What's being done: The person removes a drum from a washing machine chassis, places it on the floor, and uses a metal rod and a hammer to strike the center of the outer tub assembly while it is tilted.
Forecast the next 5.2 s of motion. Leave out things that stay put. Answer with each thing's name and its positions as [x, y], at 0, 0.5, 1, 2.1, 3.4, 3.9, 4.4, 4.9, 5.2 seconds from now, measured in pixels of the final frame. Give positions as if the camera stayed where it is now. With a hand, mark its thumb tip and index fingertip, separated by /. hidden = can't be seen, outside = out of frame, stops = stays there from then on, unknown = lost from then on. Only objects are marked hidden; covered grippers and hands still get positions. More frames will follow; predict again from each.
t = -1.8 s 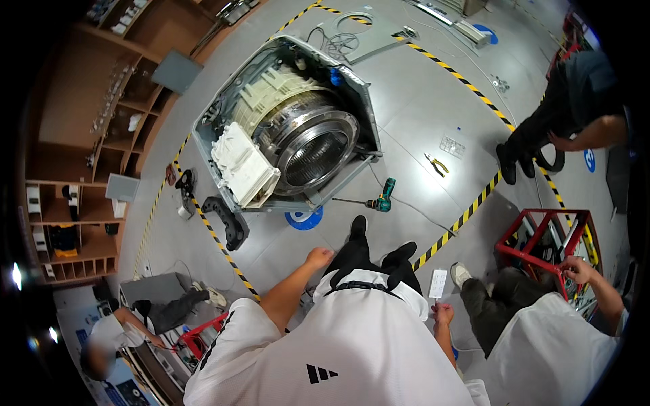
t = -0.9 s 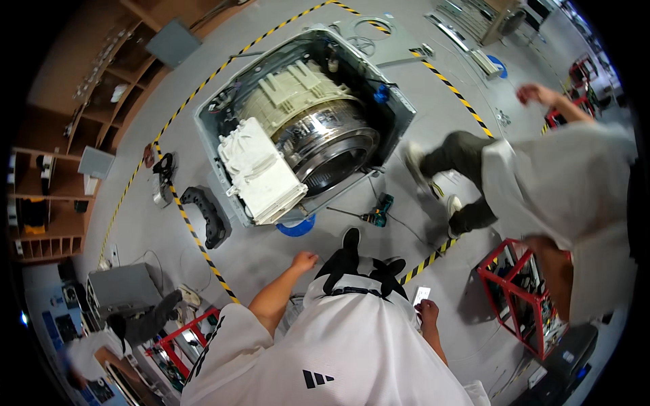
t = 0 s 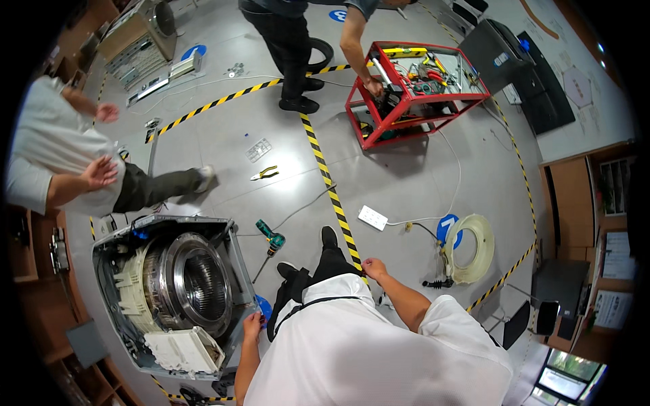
left hand: [257, 311]/[262, 315] [259, 306]/[263, 309] [261, 301]/[265, 305] [259, 294]/[262, 297] outside outside [271, 301]/[252, 291] [266, 311]/[257, 307] [260, 314]/[252, 309]
right hand: [362, 266]/[362, 266] [365, 260]/[365, 261] [363, 256]/[363, 257] [371, 249]/[371, 251] [376, 245]/[377, 247] [355, 226]/[356, 227] [361, 227]/[363, 228] [357, 225]/[359, 227] [357, 235]/[358, 236]

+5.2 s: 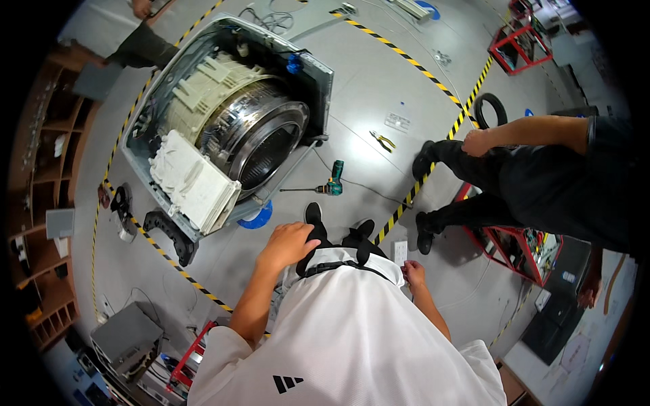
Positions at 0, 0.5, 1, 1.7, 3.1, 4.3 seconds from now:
stainless steel washing machine drum: [254, 134] [254, 134] [254, 134] [254, 134] [250, 130] [265, 152]
left hand: [317, 243]/[311, 230] [295, 231]/[289, 219] [291, 227]/[286, 215] [369, 152]/[356, 147] [244, 207]/[247, 198] [276, 229]/[277, 218]
right hand: [405, 261]/[404, 262] [391, 267]/[389, 270] [392, 254]/[389, 256] [434, 175]/[433, 178] [297, 110]/[286, 119] [333, 137]/[320, 144]

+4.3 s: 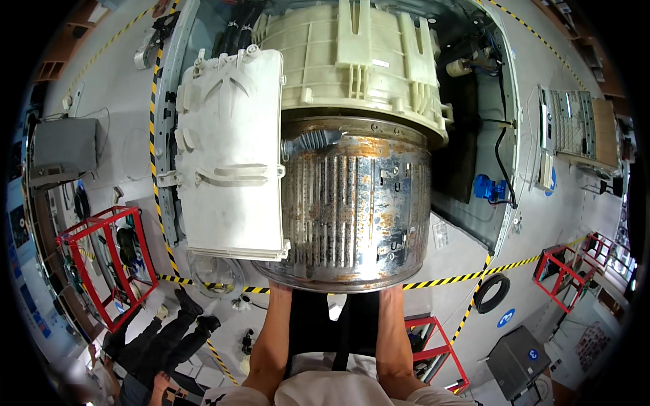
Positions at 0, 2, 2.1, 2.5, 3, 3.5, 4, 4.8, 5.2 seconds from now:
stainless steel washing machine drum: [347, 206] [270, 327] [265, 338] [260, 374] [262, 381] [264, 374] outside outside [328, 399]
left hand: [269, 248]/[280, 240] [273, 364]/[272, 355] [271, 373]/[267, 362] [271, 399]/[264, 390] [277, 405]/[270, 399] [274, 399]/[267, 391] [290, 402]/[281, 397] [329, 404]/[323, 402] [331, 398]/[326, 395]
right hand: [408, 245]/[391, 232] [352, 294]/[340, 301] [344, 301]/[335, 304] [320, 328]/[315, 332] [307, 341]/[307, 347] [301, 335]/[308, 343] [311, 351]/[319, 343] [321, 376]/[301, 370] [322, 372]/[302, 369]

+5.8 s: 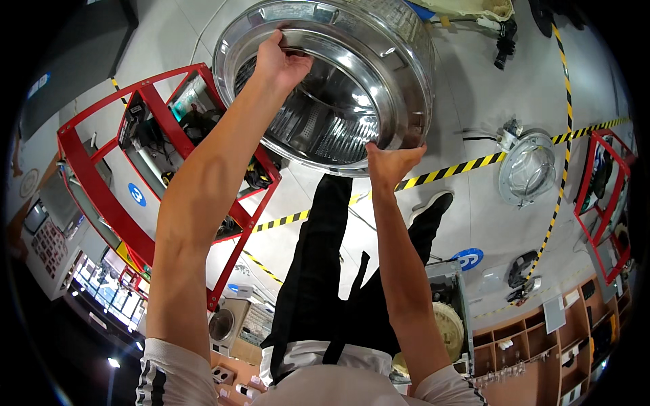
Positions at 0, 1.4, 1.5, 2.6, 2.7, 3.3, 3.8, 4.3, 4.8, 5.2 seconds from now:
stainless steel washing machine drum: [325, 81] [331, 70] [330, 70] [302, 39] [301, 41] [293, 44] [286, 47] [281, 44] [281, 43] [302, 15]
left hand: [277, 33]/[296, 28] [243, 80]/[268, 76] [240, 79]/[267, 76] [161, 43]/[187, 47] [159, 45]/[185, 50] [159, 53]/[183, 58] [159, 61]/[185, 67] [168, 57]/[192, 64] [171, 57]/[196, 61] outside
right hand: [372, 146]/[422, 146] [423, 50]/[417, 71] [423, 56]/[418, 72] [380, 78]/[382, 78] [373, 81]/[376, 80] [344, 92]/[354, 92] [336, 102]/[347, 102] [357, 103]/[367, 103] [364, 114]/[370, 114] [367, 99]/[368, 105]

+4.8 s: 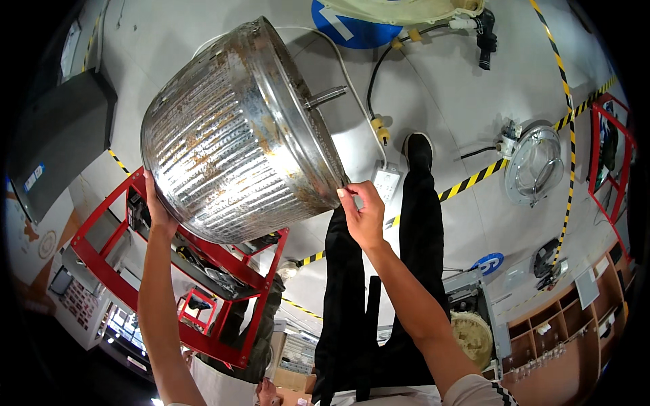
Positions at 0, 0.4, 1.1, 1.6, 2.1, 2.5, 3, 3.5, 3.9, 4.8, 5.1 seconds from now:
stainless steel washing machine drum: [241, 135] [228, 107] [226, 107] [266, 122] [276, 112] [279, 117] [287, 120] [284, 120] [283, 119] [282, 108] [282, 108]
left hand: [146, 171]/[171, 161] [132, 89]/[160, 95] [158, 85]/[161, 95] [255, 148]/[204, 138] [306, 175]/[249, 158] [331, 179]/[273, 158] [345, 190]/[293, 166] [345, 196]/[288, 170] [337, 203]/[284, 180] [303, 268]/[299, 264] [304, 264]/[302, 265]
right hand: [340, 191]/[347, 189] [341, 175]/[344, 179] [309, 182]/[312, 185] [344, 238]/[350, 228] [368, 264]/[370, 256] [392, 266]/[393, 257] [407, 261]/[409, 251] [413, 259]/[415, 250] [420, 266]/[422, 257] [392, 297]/[398, 295] [402, 319]/[406, 311]

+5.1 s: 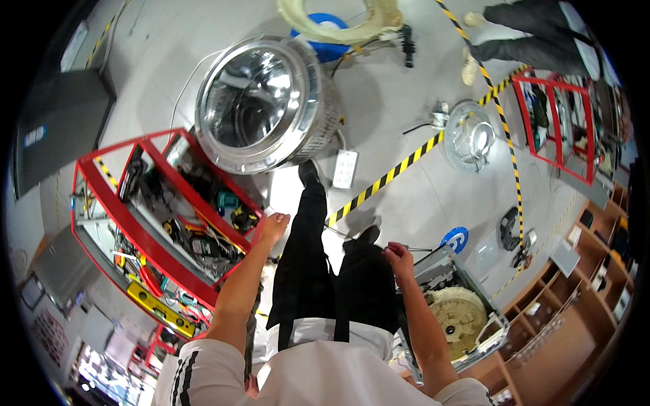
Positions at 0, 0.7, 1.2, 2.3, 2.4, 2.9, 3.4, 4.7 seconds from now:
left hand: [287, 215]/[285, 221] [341, 241]/[331, 234] [391, 284]/[386, 273] [410, 297]/[405, 290] [406, 308]/[401, 301] [398, 319]/[397, 311] [399, 317]/[396, 315] [351, 344]/[348, 343]
right hand: [385, 251]/[387, 245] [358, 319]/[358, 319] [344, 327]/[342, 325] [313, 339]/[311, 336] [314, 340]/[313, 339] [332, 359]/[331, 357] [337, 377]/[335, 375] [384, 368]/[383, 366]

